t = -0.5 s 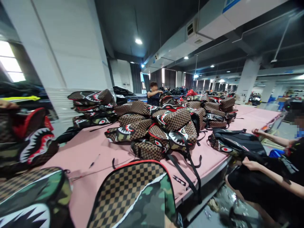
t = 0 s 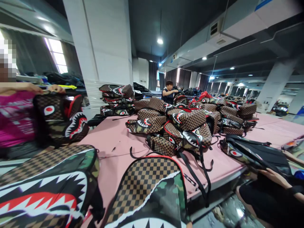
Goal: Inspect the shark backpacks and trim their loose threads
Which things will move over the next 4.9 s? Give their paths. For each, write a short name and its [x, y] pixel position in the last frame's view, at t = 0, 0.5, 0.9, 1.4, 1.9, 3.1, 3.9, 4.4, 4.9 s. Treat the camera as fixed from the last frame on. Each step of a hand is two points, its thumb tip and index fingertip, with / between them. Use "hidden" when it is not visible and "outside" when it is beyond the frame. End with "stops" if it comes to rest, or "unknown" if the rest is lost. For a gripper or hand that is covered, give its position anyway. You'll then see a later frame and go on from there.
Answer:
checkered shark backpack: hidden outside outside outside [150, 225] outside outside outside outside
small black thread snips: [191, 181] [191, 181] [191, 181] [190, 178] [188, 176] [205, 202] [211, 224] outside outside

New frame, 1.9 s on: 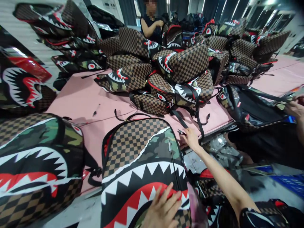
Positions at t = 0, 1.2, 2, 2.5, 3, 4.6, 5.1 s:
checkered shark backpack: [143, 177] [139, 208] [137, 197] [139, 196] [145, 199] [151, 190] [153, 187]
small black thread snips: [182, 132] [198, 166] [202, 181] [196, 197] [210, 203] [182, 124] [189, 141]
left hand: [175, 215]/[179, 200] outside outside/[95, 220] [99, 177]/[107, 167] unknown
right hand: [183, 136]/[183, 132] [189, 169]/[196, 178] [188, 188]/[197, 190] [185, 201]/[194, 206] [196, 198]/[200, 200] [182, 122]/[180, 119] [186, 162]/[184, 170]

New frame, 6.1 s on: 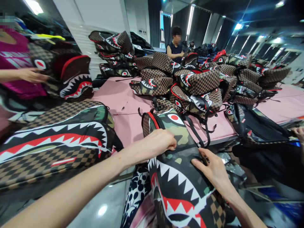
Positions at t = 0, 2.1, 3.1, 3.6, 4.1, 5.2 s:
checkered shark backpack: [181, 170] [191, 167] [187, 161] [185, 162] [173, 154] [177, 175]
small black thread snips: [204, 158] [221, 154] [222, 206] [229, 188] [205, 170] [196, 183]
left hand: [174, 144]/[170, 151] [162, 159]/[162, 160] [162, 137]/[161, 134] unknown
right hand: [195, 159]/[197, 151] [216, 151]/[214, 153] [224, 197]/[217, 191] [222, 182]/[218, 185] [202, 165]/[195, 164] [187, 188]/[191, 190]

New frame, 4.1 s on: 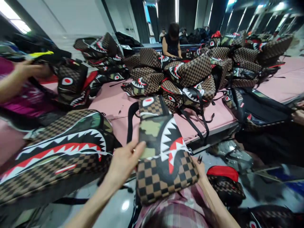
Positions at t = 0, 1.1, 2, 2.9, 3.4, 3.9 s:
checkered shark backpack: [162, 149] [165, 169] [162, 166] [134, 174] [153, 169] [152, 168]
small black thread snips: [199, 160] [183, 174] hidden hidden hidden hidden
left hand: [140, 145]/[136, 154] [170, 158]/[179, 137] [148, 196]/[154, 196] unknown
right hand: [196, 154]/[190, 155] [175, 179]/[178, 180] [176, 195]/[173, 195] [170, 147]/[164, 144] [186, 150]/[187, 161] [177, 187]/[161, 187]

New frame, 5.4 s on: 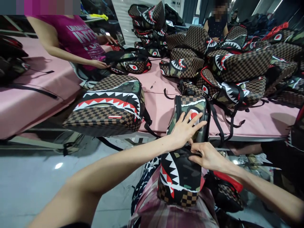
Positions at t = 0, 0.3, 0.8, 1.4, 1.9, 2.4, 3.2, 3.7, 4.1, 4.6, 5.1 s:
checkered shark backpack: [185, 152] [185, 152] [185, 153] [191, 145] [194, 143] [192, 143] [195, 150] [214, 108] [220, 105] [213, 110] [197, 105]
small black thread snips: [197, 153] [199, 154] [196, 154] [197, 166] [200, 169] [203, 173] [219, 155] [257, 146] [268, 96] outside [263, 91]
left hand: [190, 139]/[204, 122] [193, 139]/[206, 122] [188, 146]/[204, 123] [185, 158]/[185, 155] [183, 167]/[183, 170] [183, 156]/[186, 157] [194, 120]/[190, 126] [195, 121]/[187, 130] [199, 119]/[196, 119] [188, 121]/[191, 120] [168, 72]/[166, 70]
right hand: [190, 157]/[195, 157] [193, 157]/[198, 158] [190, 158]/[194, 158] [199, 159]/[199, 167] [201, 172]/[195, 170] [198, 161]/[195, 160] [210, 147]/[216, 131] [240, 132]/[239, 124] [249, 101]/[246, 86] outside [257, 82]/[246, 79]

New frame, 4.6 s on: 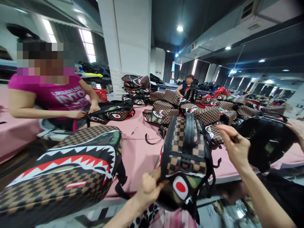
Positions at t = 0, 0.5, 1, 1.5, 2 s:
checkered shark backpack: [184, 161] [170, 161] [181, 163] [190, 160] [192, 160]
small black thread snips: [233, 137] [211, 145] [213, 141] [215, 143] [211, 143]
left hand: [164, 178]/[167, 175] [146, 135]/[145, 131] [167, 142]/[172, 135] [167, 144]/[174, 136] [166, 145]/[173, 137]
right hand: [220, 134]/[217, 129] [205, 140]/[199, 136] [208, 139]/[205, 134] [210, 143]/[207, 141] [212, 143]/[209, 142]

